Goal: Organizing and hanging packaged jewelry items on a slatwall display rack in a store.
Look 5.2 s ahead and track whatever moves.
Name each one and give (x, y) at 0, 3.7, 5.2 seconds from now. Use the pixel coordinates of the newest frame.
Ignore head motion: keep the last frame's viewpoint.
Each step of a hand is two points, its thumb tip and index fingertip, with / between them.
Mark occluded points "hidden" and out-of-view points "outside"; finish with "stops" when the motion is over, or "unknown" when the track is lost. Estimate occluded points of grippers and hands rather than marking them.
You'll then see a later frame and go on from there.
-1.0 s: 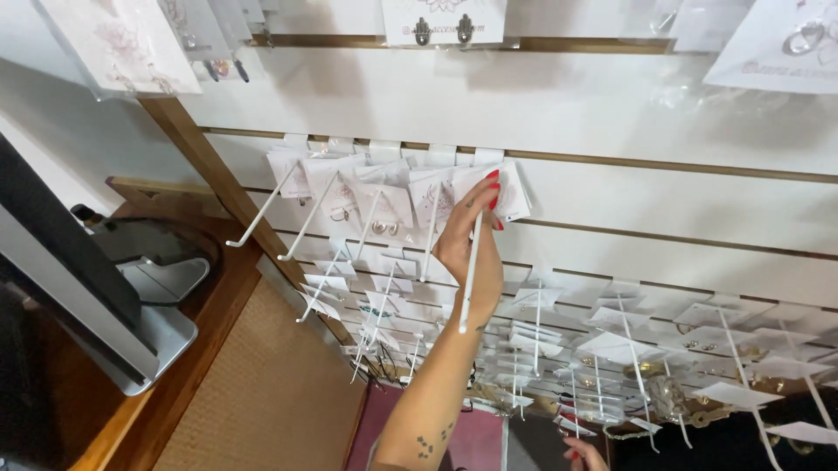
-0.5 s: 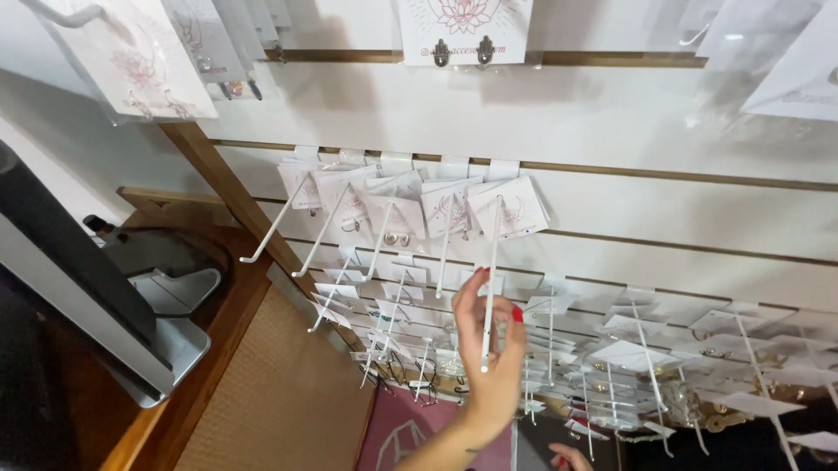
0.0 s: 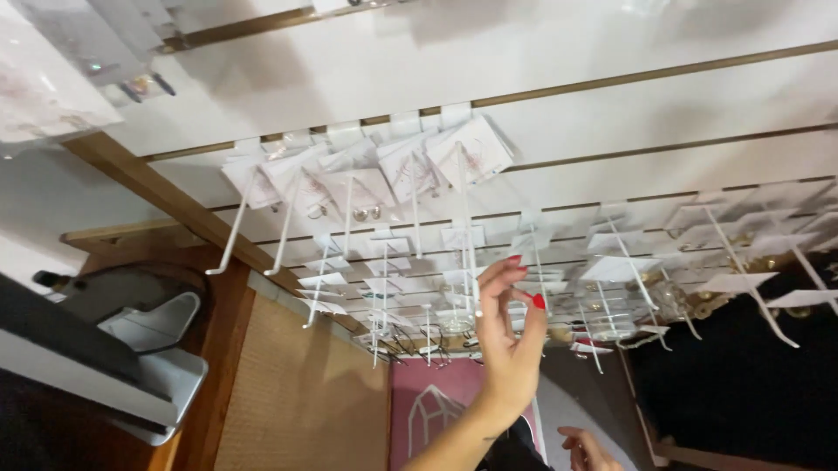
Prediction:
white peg hook with dark blue earring cards: hidden (525, 157) (655, 201)
left hand: (542, 308)/(533, 276) (486, 366)/(486, 355) (511, 359)/(524, 351)
right hand: (585, 452)/(561, 432) (574, 433)/(545, 432) (718, 170)/(689, 172)

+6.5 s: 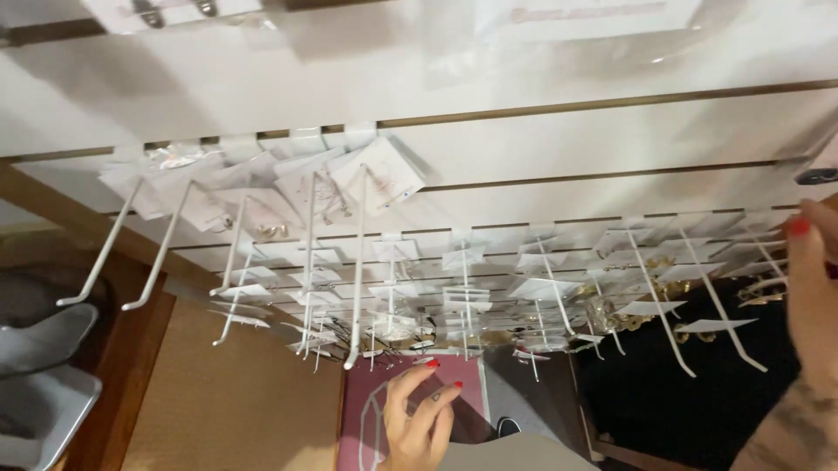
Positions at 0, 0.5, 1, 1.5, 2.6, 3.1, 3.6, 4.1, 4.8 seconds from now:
long white peg hook with stud earring cards: (372, 177) (348, 172) (560, 228) (826, 168) (828, 133) (803, 155) stops
white peg hook with thick stack of earring cards: (312, 187) (312, 187) (312, 187) (312, 187) (312, 187) (312, 187) (297, 193) (715, 189) (747, 142)
left hand: (437, 393)/(458, 392) (381, 429)/(395, 422) (409, 406)/(430, 403) (471, 393)/(496, 391) (461, 429)/(447, 399) (413, 420)/(428, 428) (368, 456)/(375, 455) (386, 458)/(381, 436) (398, 447)/(406, 446)

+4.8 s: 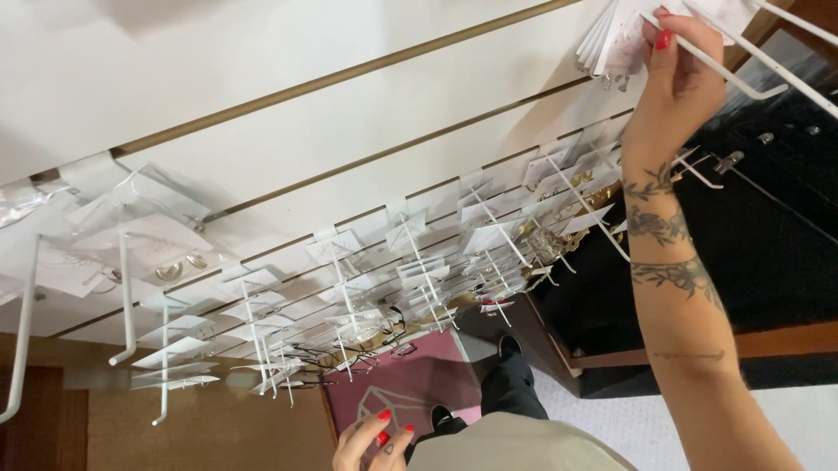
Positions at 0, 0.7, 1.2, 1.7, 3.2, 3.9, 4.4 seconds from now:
white peg hook with thick stack of earring cards: (626, 37) (624, 54) stops
short white peg hook with chunky hoop earring cards: (141, 235) (141, 235) (156, 268) (582, 102) hidden hidden (592, 101)
white peg hook with bagged hoop earring cards: (50, 251) (50, 251) (50, 251) (50, 251) (50, 251) (148, 290) (539, 103)
left hand: (404, 439)/(412, 434) outside outside unknown
right hand: (669, 35)/(667, 22) (164, 258)/(112, 244) (145, 218)/(136, 220) (618, 71)/(601, 69) (185, 268)/(133, 247) (165, 271)/(136, 279) (580, 75)/(563, 69)

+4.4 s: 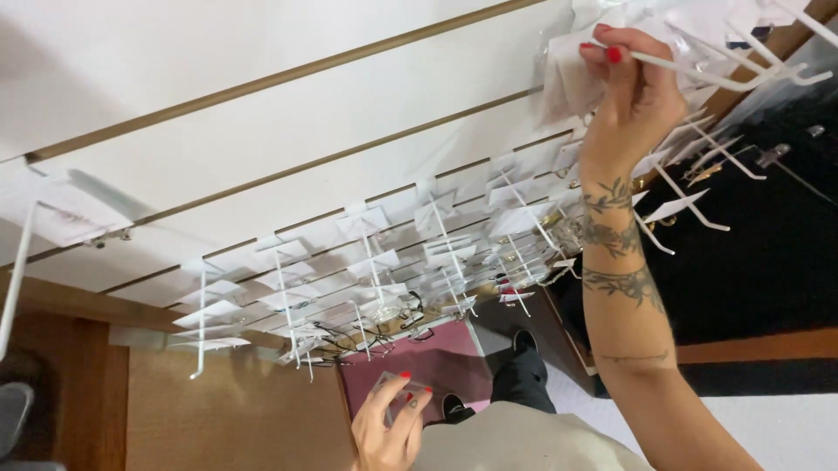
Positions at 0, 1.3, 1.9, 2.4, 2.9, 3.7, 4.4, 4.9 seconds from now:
white peg hook with bagged hoop earring cards: (579, 73) (571, 52) hidden hidden (587, 44) stops
white peg hook with small charm earring cards: (55, 209) (55, 209) (28, 207) (149, 251) (520, 93) (523, 73) (539, 66) (537, 65)
left hand: (409, 401)/(425, 395) (408, 404)/(425, 399) (382, 444)/(392, 433) (365, 453)/(382, 439) (397, 410)/(418, 406) (409, 414)/(427, 413) (488, 192)/(501, 178) (528, 21)/(535, 31)
right hand: (622, 45)/(605, 39) (605, 72)/(631, 45) (32, 231)/(13, 215) (213, 239)/(138, 248) (572, 59)/(545, 59) (545, 82)/(539, 61) (539, 350)/(527, 341) (573, 343)/(566, 331)

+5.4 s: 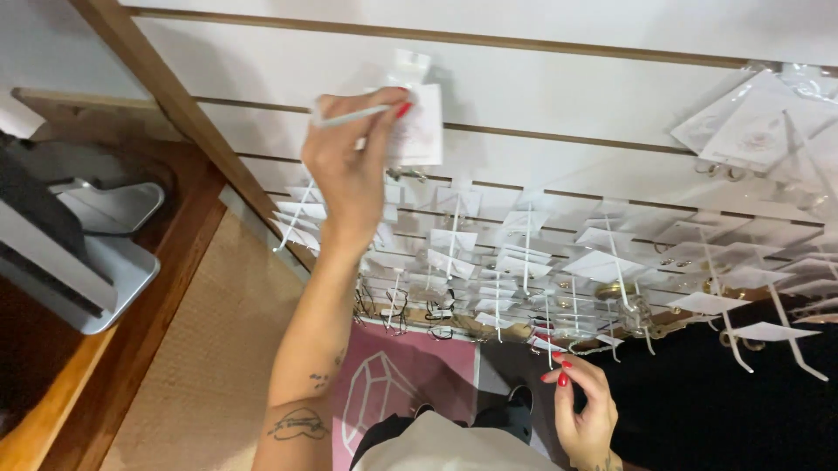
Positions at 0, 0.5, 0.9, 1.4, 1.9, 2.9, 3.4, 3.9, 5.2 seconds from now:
short white peg hook with chunky hoop earring cards: (814, 164) (814, 164) (814, 164) (814, 164) (814, 164) (814, 164) (814, 164) (814, 164) (829, 150)
white peg hook with bagged hoop earring cards: (759, 128) (759, 128) (759, 128) (759, 128) (796, 137) (340, 101) (344, 85) (337, 77) (314, 85)
white peg hook with small charm earring cards: (411, 123) (298, 77) (287, 79) (269, 69) stops
left hand: (396, 103)/(406, 100) (284, 55)/(284, 46) (278, 89)/(258, 71) (616, 187)/(622, 167) (776, 94)/(800, 115) (321, 87)/(328, 73) (323, 66)/(337, 58) (307, 58)/(318, 40) (481, 375)/(492, 377)
right hand: (566, 380)/(565, 366) (557, 381)/(555, 365) (557, 381)/(555, 367) (565, 385)/(560, 372) (618, 420)/(622, 403) (571, 378)/(576, 359) (576, 384)/(581, 364) (572, 382)/(575, 364) outside

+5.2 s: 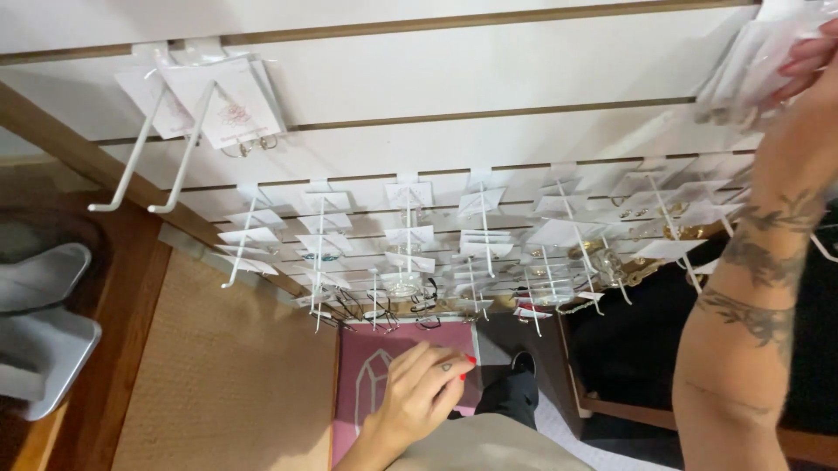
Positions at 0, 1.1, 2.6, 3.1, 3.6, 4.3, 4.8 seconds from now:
white peg hook with thick stack of earring cards: hidden hidden (714, 83) (327, 104) (318, 83) (337, 90) (337, 90)
short white peg hook with chunky hoop earring cards: (759, 68) (264, 106) (270, 102) stops
left hand: (457, 363)/(468, 363) (375, 399)/(383, 395) (428, 377)/(439, 373) (385, 404)/(393, 393) (384, 396)/(392, 391) (412, 380)/(426, 377) (437, 376)/(448, 374)
right hand: outside/(820, 32) (284, 65)/(271, 83) (826, 53)/(768, 59) (335, 81)/(337, 105) (311, 64)/(310, 92) (589, 210)/(587, 207) outside

